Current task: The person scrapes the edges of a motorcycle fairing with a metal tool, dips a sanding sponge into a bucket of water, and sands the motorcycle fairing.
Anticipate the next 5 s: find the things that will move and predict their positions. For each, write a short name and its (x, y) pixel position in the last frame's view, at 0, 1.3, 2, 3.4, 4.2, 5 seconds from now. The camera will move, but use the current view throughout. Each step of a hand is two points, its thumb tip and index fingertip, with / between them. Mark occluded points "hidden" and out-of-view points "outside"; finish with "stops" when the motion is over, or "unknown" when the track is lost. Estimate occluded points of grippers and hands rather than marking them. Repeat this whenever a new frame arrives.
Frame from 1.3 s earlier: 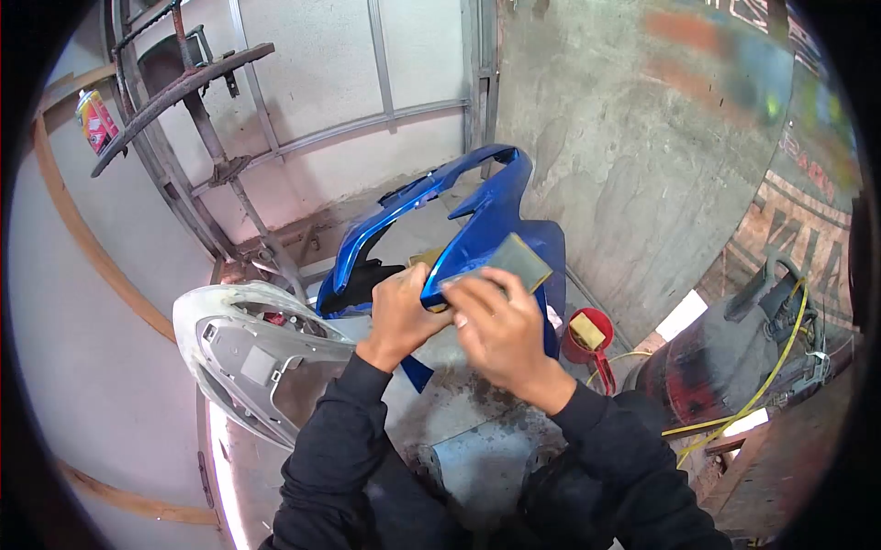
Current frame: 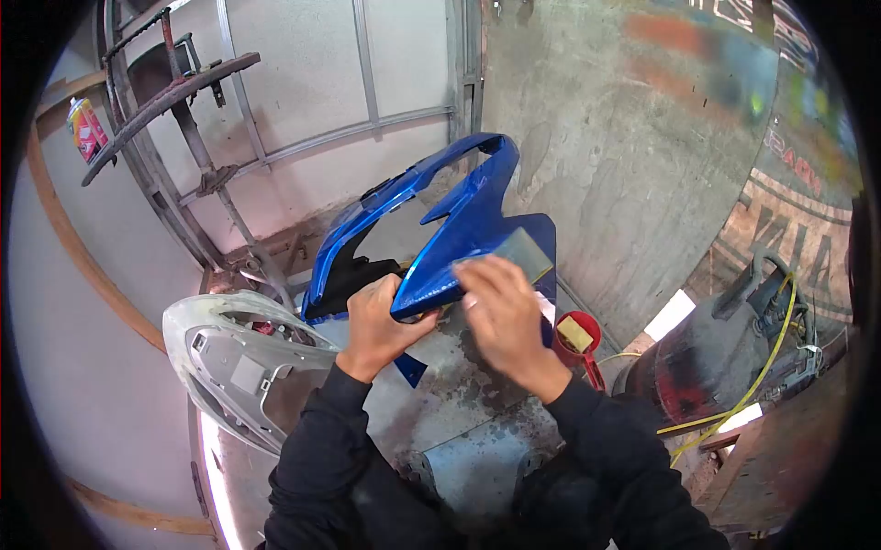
gray sandpaper piece: (520, 258) (540, 259) (557, 253) (552, 231) (545, 219) (536, 223)
left hand: (434, 310)/(405, 299) (425, 306)/(395, 297) (423, 305)/(390, 291) (396, 267)/(388, 275) (422, 282)/(411, 280) (445, 280)/(421, 265)
right hand: (470, 297)/(463, 274) (493, 289)/(487, 265) (508, 275)/(503, 250) (550, 239)/(550, 222) (541, 236)/(540, 215) (540, 242)/(536, 222)

